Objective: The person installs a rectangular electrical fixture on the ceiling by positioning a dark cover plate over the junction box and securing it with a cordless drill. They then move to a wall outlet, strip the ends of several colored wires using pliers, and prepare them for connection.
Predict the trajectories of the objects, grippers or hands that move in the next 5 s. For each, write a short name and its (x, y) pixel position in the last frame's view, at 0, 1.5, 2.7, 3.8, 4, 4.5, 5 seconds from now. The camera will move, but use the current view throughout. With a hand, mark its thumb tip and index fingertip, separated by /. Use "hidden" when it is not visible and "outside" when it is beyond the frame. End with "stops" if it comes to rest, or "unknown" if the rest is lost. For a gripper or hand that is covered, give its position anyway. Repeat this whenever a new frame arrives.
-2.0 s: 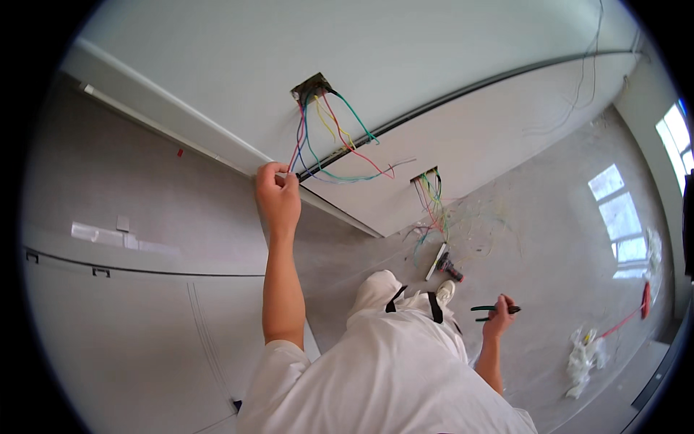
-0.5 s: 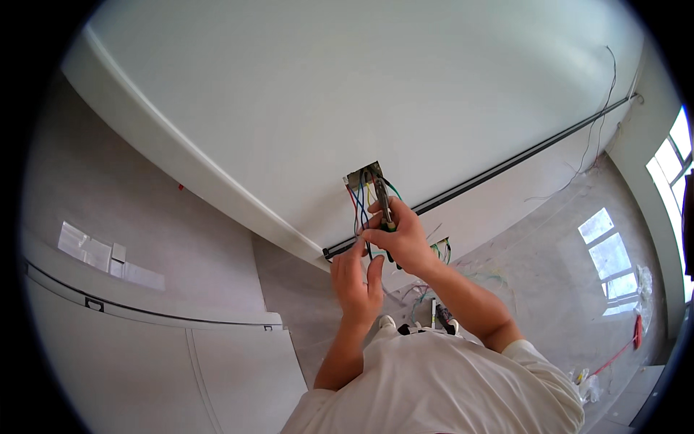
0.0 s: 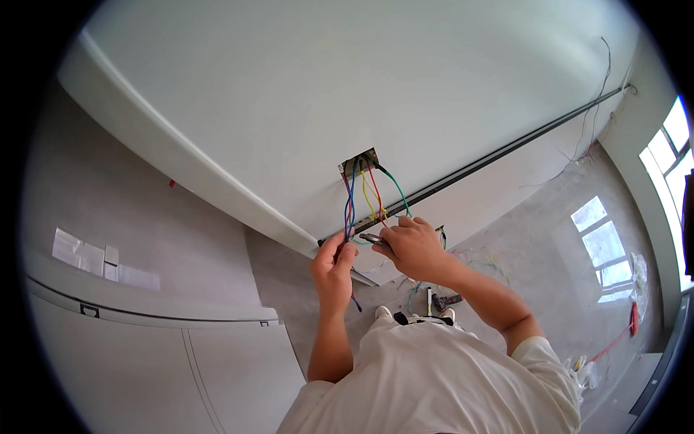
green-handled pliers: (382, 242) (368, 234) (366, 237) (419, 188) (410, 192) (410, 191) (433, 194)
bunch of blue and red wires: (349, 212) (351, 206) (352, 207) (380, 182) (375, 183) (375, 182) (362, 172)
left hand: (350, 245)/(349, 232) (352, 249)/(347, 224) (341, 244)/(348, 221) (391, 184)/(390, 179) (390, 186)/(391, 180) (393, 186)/(393, 183) (405, 188)/(379, 193)
right hand: (383, 248)/(389, 241) (382, 242)/(373, 227) (375, 245)/(375, 232) (428, 210)/(429, 172) (423, 207)/(420, 173) (424, 202)/(419, 184) (412, 209)/(415, 201)

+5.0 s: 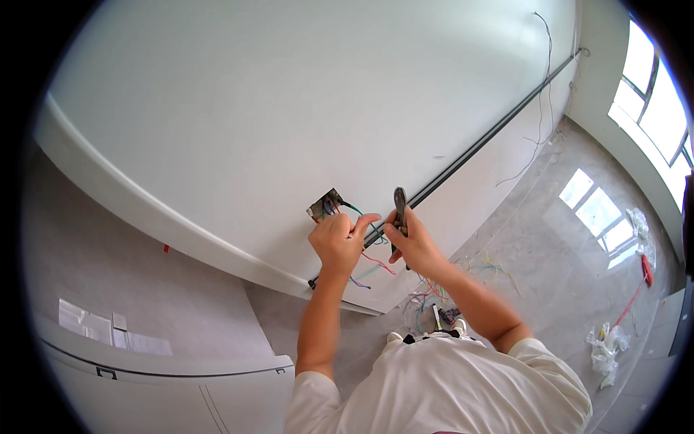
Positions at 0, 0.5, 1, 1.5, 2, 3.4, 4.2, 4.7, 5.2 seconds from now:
green-handled pliers: (400, 217) (387, 218) (388, 221) (406, 210) (386, 216) (379, 223) (370, 217) (370, 242) (373, 245)
bunch of blue and red wires: (331, 213) (341, 210) (340, 213) (346, 223) (338, 218) (334, 219) stops
left hand: (372, 218)/(350, 228) (365, 214)/(364, 209) (372, 220)/(363, 217) (374, 218)/(351, 229) (357, 223)/(353, 224) (360, 233)/(359, 230) (351, 236)/(352, 234) stops
right hand: (384, 235)/(386, 228) (392, 228)/(391, 199) (399, 228)/(393, 215) (393, 219)/(391, 216) (370, 221)/(363, 214) (372, 228)/(377, 226) (365, 234)/(368, 234) (373, 235)/(364, 228) (375, 242)/(364, 228)

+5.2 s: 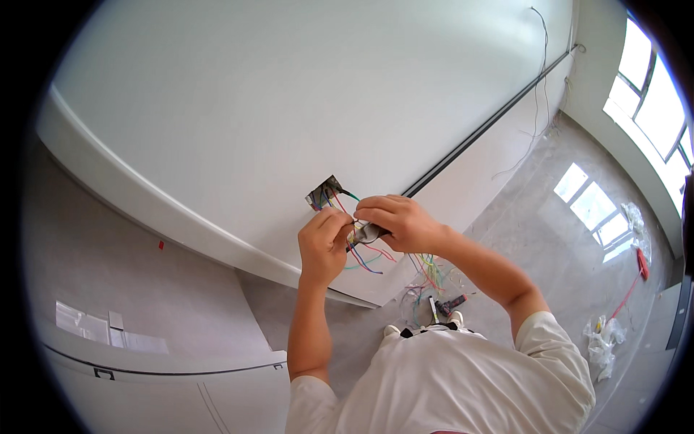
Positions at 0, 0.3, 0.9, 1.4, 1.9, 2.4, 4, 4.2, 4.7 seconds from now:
green-handled pliers: (371, 232) (380, 214) (374, 204) (383, 215) (423, 279) (375, 223) (357, 215) (355, 214) (344, 215)
right hand: (372, 230)/(362, 214) (360, 221)/(363, 226) (362, 219)/(368, 221) (368, 220)/(375, 232) (411, 291)/(410, 282) (371, 227)/(366, 218) (356, 232)/(363, 225) (359, 233)/(364, 222) (355, 214)/(351, 199)

